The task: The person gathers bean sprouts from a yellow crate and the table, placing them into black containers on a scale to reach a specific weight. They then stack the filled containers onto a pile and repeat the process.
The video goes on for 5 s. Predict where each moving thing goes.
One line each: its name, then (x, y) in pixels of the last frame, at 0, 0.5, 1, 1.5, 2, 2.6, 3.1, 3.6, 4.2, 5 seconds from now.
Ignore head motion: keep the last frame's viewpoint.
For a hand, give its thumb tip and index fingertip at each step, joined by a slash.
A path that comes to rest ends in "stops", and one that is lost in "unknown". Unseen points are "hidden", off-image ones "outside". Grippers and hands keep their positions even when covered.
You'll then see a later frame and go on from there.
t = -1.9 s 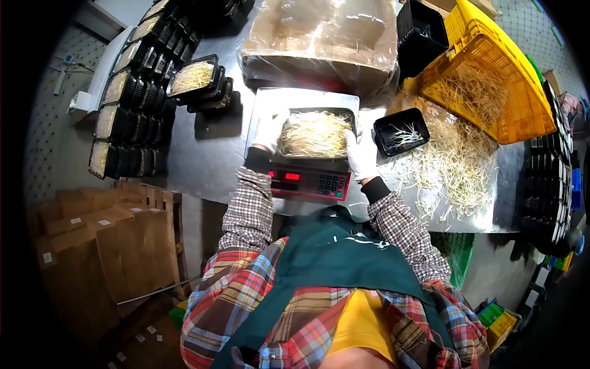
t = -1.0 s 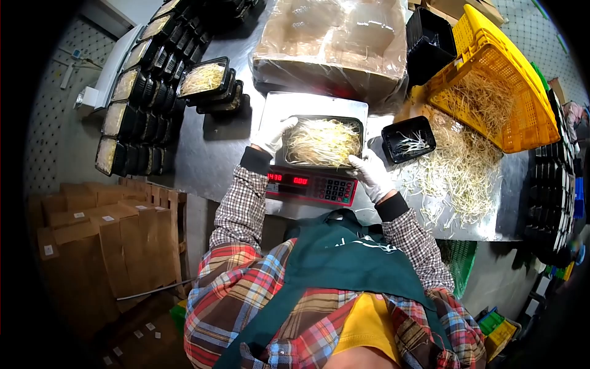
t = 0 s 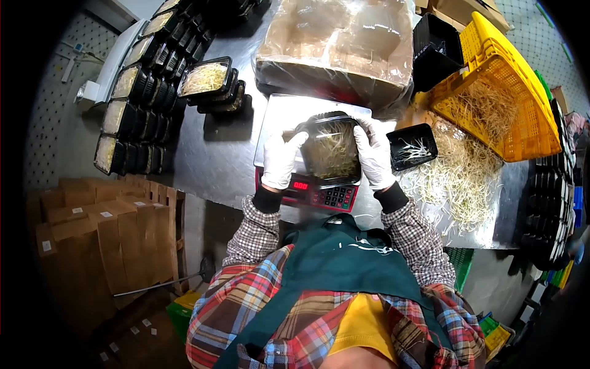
lidded black container of bean sprouts: (330, 149) (334, 156) (328, 164) (319, 165) (188, 73) (192, 64) (208, 72) (200, 72) stops
open black plastic container: (411, 148) (411, 148) (411, 148) (411, 148) (411, 148) (411, 148) (411, 148) (419, 144) (294, 126) (316, 134)
left hand: (303, 138)/(298, 128) (328, 165)/(327, 156) (310, 179)/(300, 171) (309, 180)/(304, 169) (191, 106)/(196, 101) (192, 77)/(210, 79) (206, 62)/(186, 56) (261, 60)/(242, 42) (272, 123)/(273, 120) (438, 147)/(446, 134)
right hand: (353, 131)/(353, 118) (336, 164)/(339, 154) (351, 157)/(356, 133) (328, 179)/(327, 166) (374, 145)/(378, 128) (370, 159)/(370, 147) (434, 174)/(439, 169) (417, 159)/(417, 160) (439, 181)/(452, 167) (448, 163)/(452, 135)

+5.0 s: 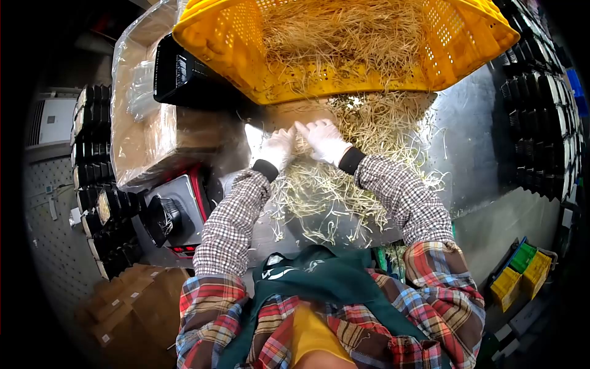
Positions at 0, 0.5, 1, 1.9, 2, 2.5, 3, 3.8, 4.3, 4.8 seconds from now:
bunch of bean sprouts: hidden (360, 176) (368, 175) (364, 177) (366, 181) (331, 183) (262, 193) stops
pile of green sprout scraps: hidden hidden hidden hidden hidden hidden (360, 184) (368, 165) (368, 160) (367, 165)
left hand: (288, 147)/(292, 124) (330, 174)/(326, 125) (350, 192)/(353, 151) (347, 204)/(349, 168) (335, 213)/(333, 166) (331, 201)/(332, 185) (321, 198)/(317, 158) (310, 103)/(292, 103) (356, 168)/(356, 133) (343, 197)/(347, 165)
right hand: (313, 158)/(300, 121) (359, 146)/(366, 112) (396, 188)/(411, 145) (385, 207)/(402, 167) (399, 211)/(426, 173) (344, 207)/(345, 187) (347, 166)/(354, 134) (392, 97)/(399, 87) (377, 171)/(382, 134) (377, 204)/(390, 172)

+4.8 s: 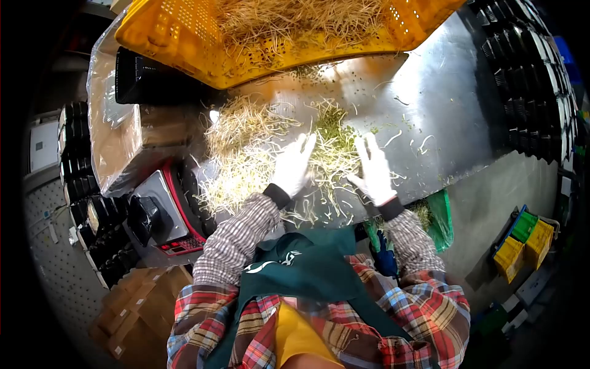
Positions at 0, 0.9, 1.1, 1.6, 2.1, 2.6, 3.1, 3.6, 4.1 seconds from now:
bunch of bean sprouts: (238, 180) (238, 180) (250, 180) (226, 182) stops
pile of green sprout scraps: (333, 134) (329, 154) (329, 154) (330, 167) hidden hidden hidden hidden hidden
left hand: (313, 172)/(312, 136) (299, 189)/(303, 172) (225, 203)/(221, 176) (324, 187)/(311, 162) (336, 169)/(339, 157) (231, 34)/(237, 41) (237, 33)/(244, 33) (247, 33)/(253, 32) (259, 36)/(264, 32)
right hand: (351, 175)/(359, 139) (307, 192)/(306, 174) (283, 192)/(275, 176) (309, 157)/(310, 150) (419, 158)/(422, 145) (246, 8)/outside (262, 15)/outside (254, 19)/(268, 6) (221, 34)/(242, 20)

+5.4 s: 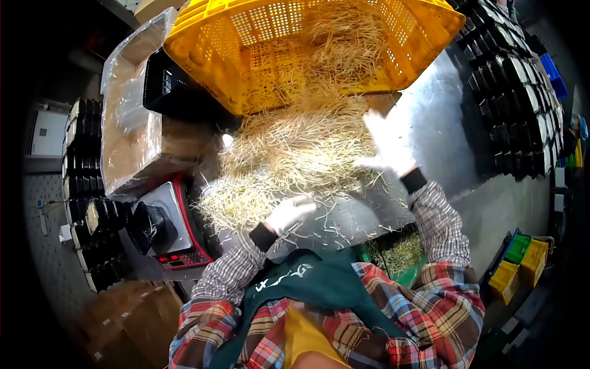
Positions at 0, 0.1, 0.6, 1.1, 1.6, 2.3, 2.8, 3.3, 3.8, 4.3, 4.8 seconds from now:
bunch of bean sprouts: (240, 203) (240, 203) (240, 203) (240, 203) (240, 203) (240, 203) (240, 203) (240, 203) (235, 204) (247, 202) (253, 204)
bunch of bean sprouts: hidden hidden (329, 149) (347, 163) (306, 221) (321, 218) (340, 216) (296, 224) (294, 218) (271, 232) (271, 232)
left hand: (316, 209)/(313, 200) (314, 213)/(306, 178) (303, 154)/(310, 138) (304, 154)/(308, 138) (306, 238)/(298, 195) (313, 205)/(313, 197) (304, 210)/(305, 206) (291, 238)/(286, 228) (260, 232)/(245, 211) (217, 218)/(214, 200) (225, 222)/(224, 210)
right hand: (358, 161)/(367, 116) (351, 188)/(349, 143) (348, 151)/(336, 127) (381, 154)/(372, 142) (332, 238)/(319, 196) (350, 199)/(350, 198) (383, 194)/(381, 185) (313, 221)/(316, 177) (323, 217)/(322, 178) (249, 212)/(241, 195) (249, 203)/(243, 184)

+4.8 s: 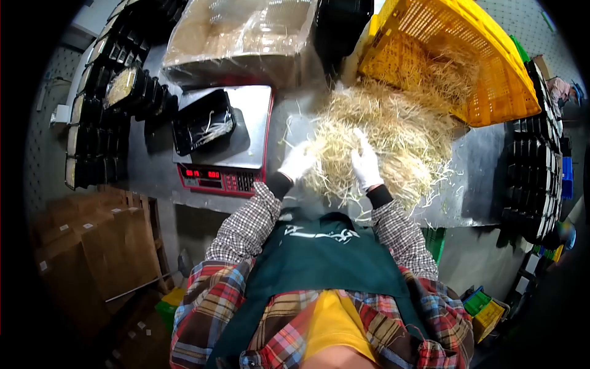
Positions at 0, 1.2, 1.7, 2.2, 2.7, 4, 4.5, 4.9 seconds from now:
open black plastic container: (203, 123) (203, 123) (203, 123) (203, 123) (206, 120) (231, 122) (220, 125) (228, 122)
bunch of bean sprouts: (332, 155) (337, 160) (329, 163) (336, 159) (386, 143) (227, 127) stops
bunch of bean sprouts: (406, 175) (406, 175) (406, 175) (406, 175) (406, 175) (405, 175) (402, 162) (296, 98)
left hand: (313, 158)/(313, 146) (326, 157)/(334, 151) (305, 166)/(310, 155) (337, 168)/(335, 167) (177, 133)/(165, 123) (199, 137)/(199, 112) (193, 130)/(195, 110) (197, 121)/(200, 98)
right hand: (353, 150)/(357, 130) (346, 177)/(349, 144) (353, 177)/(353, 153) (333, 176)/(358, 146) (373, 157)/(380, 142) (400, 194)/(421, 160) (408, 174)/(416, 153) (332, 135)/(323, 83)

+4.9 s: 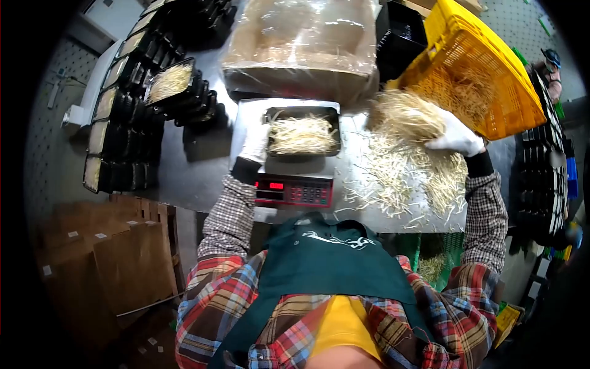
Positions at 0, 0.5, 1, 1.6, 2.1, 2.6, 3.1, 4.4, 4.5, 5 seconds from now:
bunch of bean sprouts: (407, 115) (278, 127) (292, 129) (291, 129) (280, 132) (291, 131) (297, 132) (301, 132) (303, 131) (288, 129)
left hand: (271, 128)/(273, 105) (297, 152)/(285, 108) (289, 139)/(291, 110) (293, 141)/(297, 112) (294, 139)/(281, 99) (299, 139)/(304, 121) (301, 140)/(302, 110) (305, 147)/(314, 115) (307, 148)/(315, 117) (292, 124)/(294, 110)
right hand: (424, 147)/(412, 105) (298, 134)/(292, 117) (325, 131)/(324, 119) (373, 121)/(372, 118) (316, 132)/(311, 103) (380, 141)/(379, 126) (359, 131)/(355, 125) (363, 136)/(361, 129) (386, 144)/(390, 142) (306, 129)/(309, 109)

